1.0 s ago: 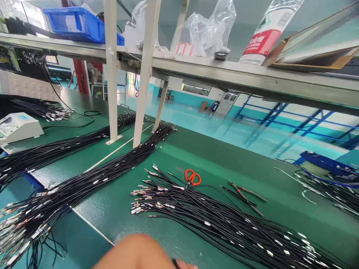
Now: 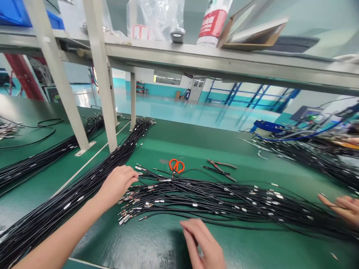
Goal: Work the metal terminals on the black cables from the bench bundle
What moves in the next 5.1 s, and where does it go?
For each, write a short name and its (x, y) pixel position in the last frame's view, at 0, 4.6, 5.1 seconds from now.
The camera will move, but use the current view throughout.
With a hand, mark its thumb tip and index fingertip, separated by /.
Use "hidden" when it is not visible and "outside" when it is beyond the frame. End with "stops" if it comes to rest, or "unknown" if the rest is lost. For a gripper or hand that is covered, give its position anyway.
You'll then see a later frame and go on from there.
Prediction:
black cable with metal terminals: hidden (204, 261) (177, 245)

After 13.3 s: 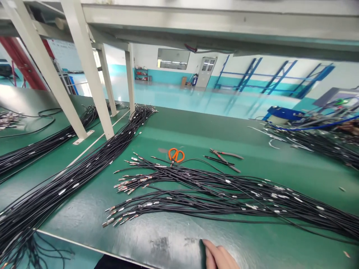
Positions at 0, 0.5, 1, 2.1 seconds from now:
bundle of black cables with metal terminals: (230, 194) (220, 192) (222, 190) (227, 195)

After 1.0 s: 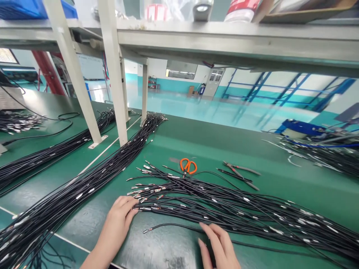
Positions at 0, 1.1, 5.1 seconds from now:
bundle of black cables with metal terminals: (236, 208) (243, 214) (243, 198)
left hand: (136, 208)/(140, 205) (151, 164)/(151, 166) unknown

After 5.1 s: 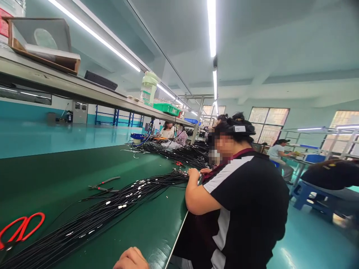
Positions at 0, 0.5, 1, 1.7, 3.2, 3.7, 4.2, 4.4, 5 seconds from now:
orange-handled scissors: (19, 231) (19, 231) (19, 231) (37, 212) (32, 262) outside (38, 254) (29, 261) (40, 253)
black cable with metal terminals: hidden hidden hidden hidden (99, 222) (86, 235) (88, 250) (93, 245) (99, 261)

